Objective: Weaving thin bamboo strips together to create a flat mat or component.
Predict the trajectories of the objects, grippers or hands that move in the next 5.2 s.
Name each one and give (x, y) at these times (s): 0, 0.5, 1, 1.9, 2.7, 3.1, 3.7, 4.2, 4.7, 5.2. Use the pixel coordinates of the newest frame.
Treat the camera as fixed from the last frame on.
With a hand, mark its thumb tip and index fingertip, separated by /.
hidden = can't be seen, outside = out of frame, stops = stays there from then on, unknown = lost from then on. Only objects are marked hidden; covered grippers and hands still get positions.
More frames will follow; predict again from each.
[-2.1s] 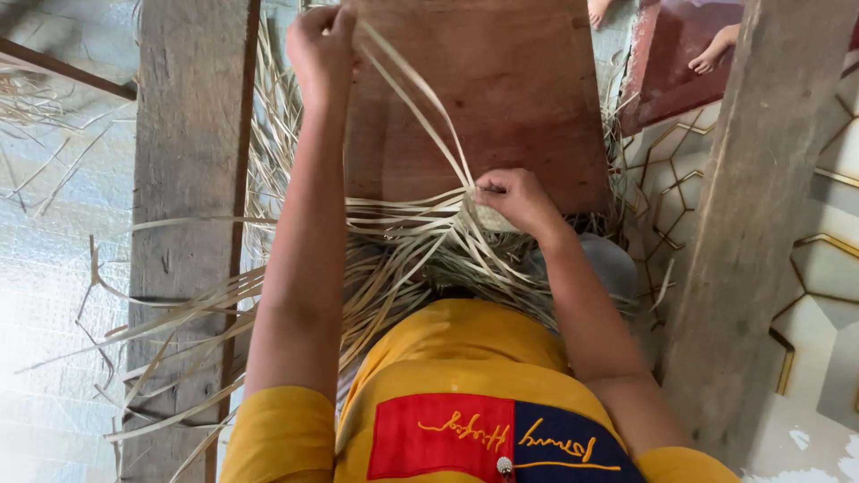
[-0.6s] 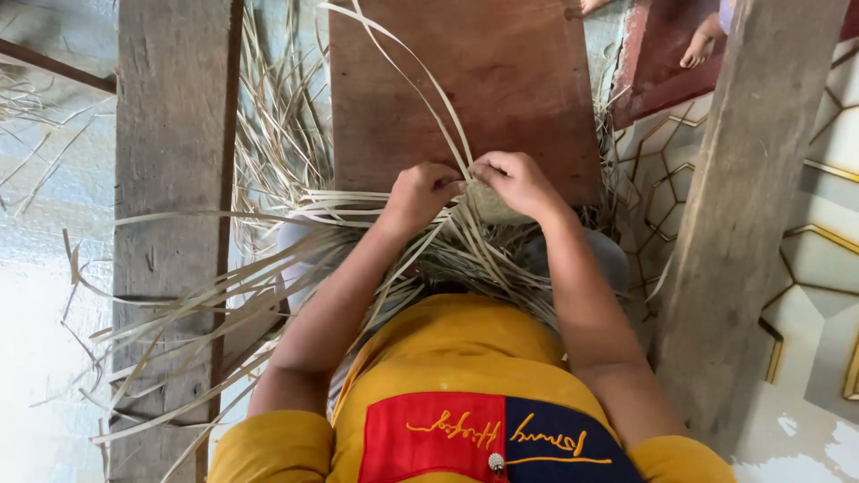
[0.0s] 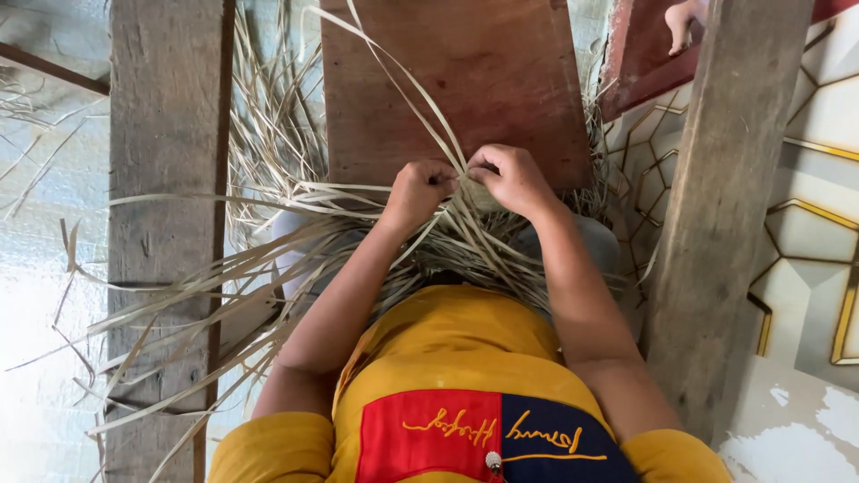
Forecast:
partly woven bamboo mat with loose strips: (479, 199) (473, 200) (473, 196) (465, 185) (465, 198) (469, 196) (477, 191) (478, 184) (473, 186) (479, 176)
left hand: (456, 179)/(458, 173) (449, 183)/(448, 176) (446, 181)/(443, 177) (427, 167)/(417, 164) (439, 166)/(440, 167) (444, 172)/(444, 170) (455, 166)/(450, 161) (461, 159)/(453, 173) (451, 152)/(451, 153) (456, 152)/(454, 151)
right hand: (464, 173)/(464, 169) (459, 180)/(462, 173) (461, 177)/(464, 173) (495, 183)/(496, 164) (450, 168)/(453, 169) (452, 165)/(459, 171) (458, 161)/(456, 155) (398, 82)/(413, 85) (425, 133)/(426, 137) (432, 44)/(430, 54)

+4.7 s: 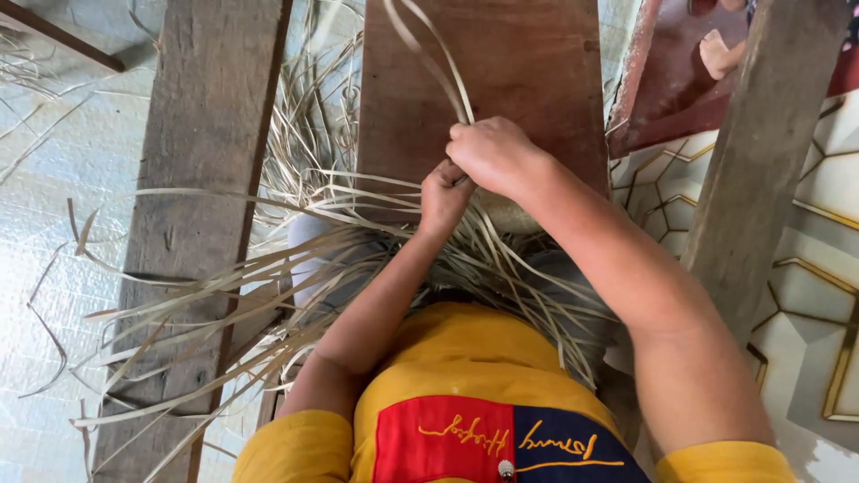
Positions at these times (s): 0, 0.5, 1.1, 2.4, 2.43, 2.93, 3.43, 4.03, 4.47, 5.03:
left hand: (477, 176)/(476, 177) (484, 178)/(482, 176) (484, 175)/(480, 174) (479, 186)/(468, 188) (479, 185)/(467, 188) (474, 181)/(467, 185) (477, 177)/(458, 189) (443, 195)/(448, 178) (471, 190)/(472, 197) (446, 172)/(447, 169)
right hand: (460, 157)/(460, 161) (478, 74)/(475, 83) (463, 97)/(482, 119) (447, 129)/(453, 127) (445, 124)/(451, 121) (445, 161)/(456, 158) (481, 64)/(512, 54) (488, 192)/(488, 186) (512, 189)/(520, 171) (518, 218)/(539, 186)

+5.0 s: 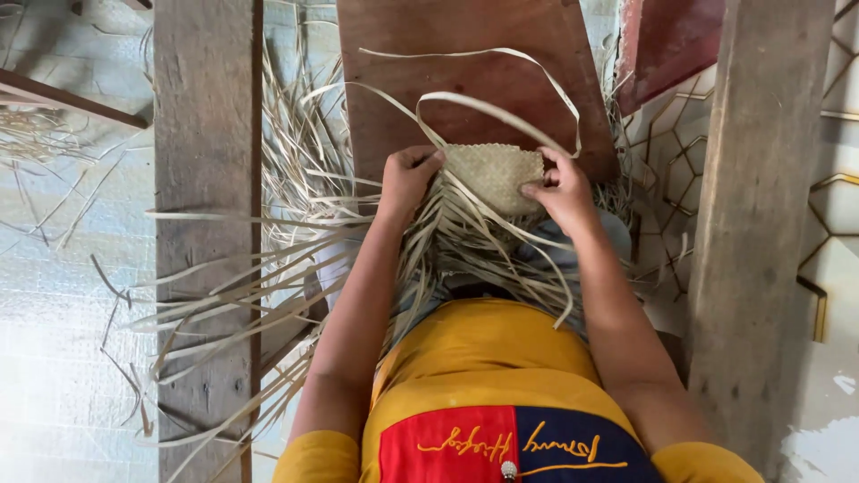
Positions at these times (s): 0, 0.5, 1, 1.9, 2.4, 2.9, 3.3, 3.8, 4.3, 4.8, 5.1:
partly woven bamboo mat with loose strips: (486, 177) (471, 175) (474, 174) (482, 185) (496, 183) (525, 182) (499, 195) (500, 174) (496, 185) (490, 185) (485, 187)
left hand: (438, 154)/(440, 152) (447, 158)/(444, 150) (460, 152)/(457, 150) (305, 216)/(312, 209) (467, 158)/(462, 146) (471, 157)/(469, 158) (474, 161)/(472, 158) (454, 152)/(455, 147) (467, 155)/(467, 152) (444, 120)/(447, 112) (329, 28)/(292, 1)
right hand: (523, 188)/(539, 151) (469, 153)/(465, 131) (475, 148)/(476, 139) (480, 158)/(479, 155) (479, 160)/(479, 153) (463, 158)/(469, 161) (486, 166)/(489, 172) (615, 218)/(605, 237) (483, 161)/(484, 147) (470, 158)/(463, 153) (480, 157)/(494, 170)

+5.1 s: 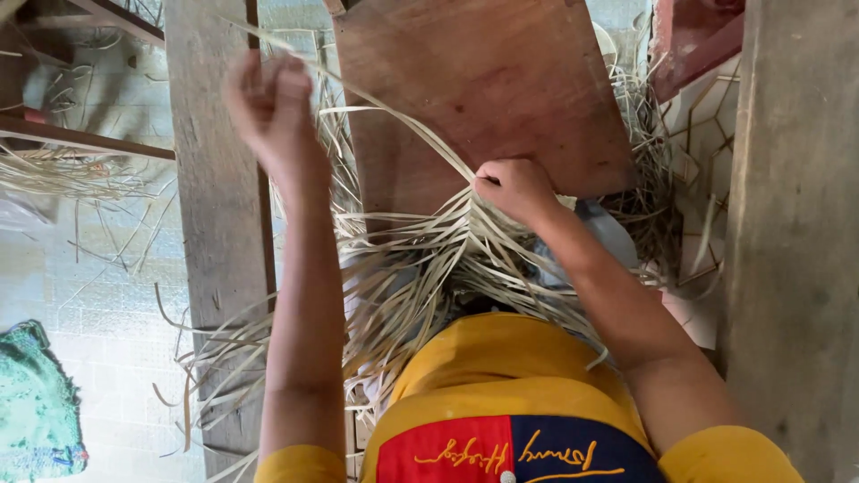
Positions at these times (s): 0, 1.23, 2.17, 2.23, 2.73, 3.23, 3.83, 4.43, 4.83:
partly woven bamboo mat with loose strips: (489, 212) (498, 210) (498, 215) (499, 215) (497, 218) (493, 218) (506, 210) stops
left hand: (303, 92)/(270, 70) (452, 128)/(445, 122) (370, 94)/(373, 85) (390, 130)/(391, 119) (322, 74)/(332, 60) (265, 60)/(266, 53) (479, 191)/(478, 189) (472, 189)/(472, 179) (465, 189)/(470, 179)
right hand: (481, 182)/(497, 194) (479, 180)/(480, 180) (480, 187)/(480, 192) (480, 187)/(480, 192) (483, 188)/(488, 195) (478, 190)/(488, 196) (480, 178)/(476, 172) (493, 183)/(489, 172) (499, 193)/(493, 182)

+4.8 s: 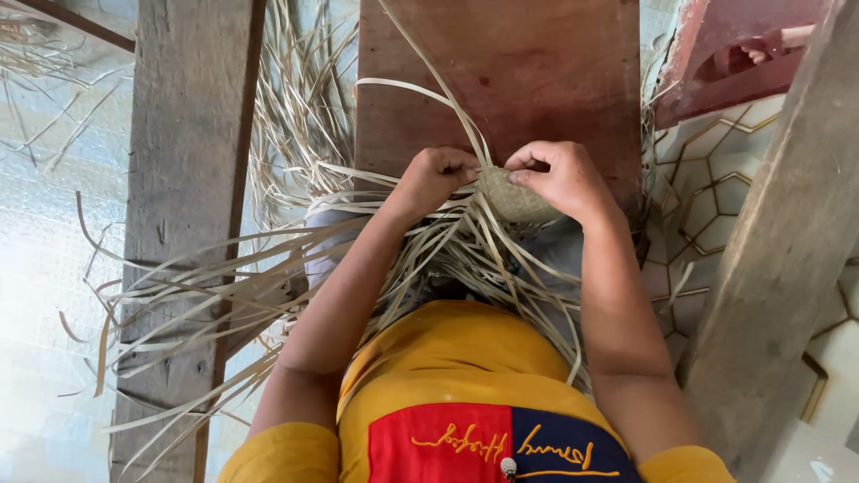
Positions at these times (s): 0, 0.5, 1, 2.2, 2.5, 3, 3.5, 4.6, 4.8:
partly woven bamboo mat with loose strips: (510, 196) (519, 195) (520, 199) (544, 181) (536, 183) (533, 170) (530, 175) stops
left hand: (474, 167)/(482, 157) (437, 166)/(444, 152) (426, 194)/(438, 183) (491, 174)/(493, 162) (497, 176)/(501, 166) (496, 177)/(498, 172) (494, 176)/(497, 171) (499, 174)/(501, 169) (496, 181)/(501, 176)
right hand: (509, 180)/(506, 167) (533, 167)/(535, 152) (547, 196)/(550, 170) (564, 163)/(568, 150) (543, 163)/(554, 151) (517, 183)/(513, 180) (508, 197)/(512, 186) (517, 190)/(511, 181) (515, 193)/(510, 186)

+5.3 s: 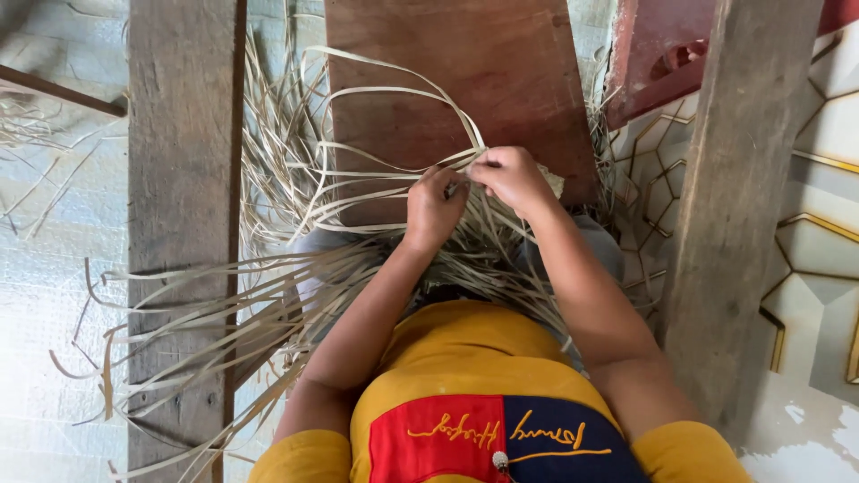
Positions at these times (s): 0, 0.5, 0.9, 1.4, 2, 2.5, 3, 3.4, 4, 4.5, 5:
partly woven bamboo mat with loose strips: (497, 199) (494, 185) (505, 199) (504, 202) (500, 204) (496, 201) (495, 199) (499, 195) (501, 179) (498, 202) (505, 185)
left hand: (466, 187)/(462, 183) (465, 181)/(462, 184) (469, 184)/(470, 188) (467, 179)/(466, 180) (349, 50)/(344, 74) (432, 221)/(422, 234) (463, 187)/(458, 178) (465, 178)/(464, 171) (462, 179)/(464, 176) (465, 187)/(460, 190) (464, 182)/(468, 180)
right hand: (468, 170)/(469, 171) (379, 79)/(391, 99) (471, 165)/(482, 179) (472, 166)/(480, 177) (476, 179)/(470, 183) (462, 160)/(457, 159) (463, 168)/(462, 160) (463, 163)/(459, 156) (476, 190)/(469, 190) (467, 172)/(462, 171) (485, 208)/(475, 205)

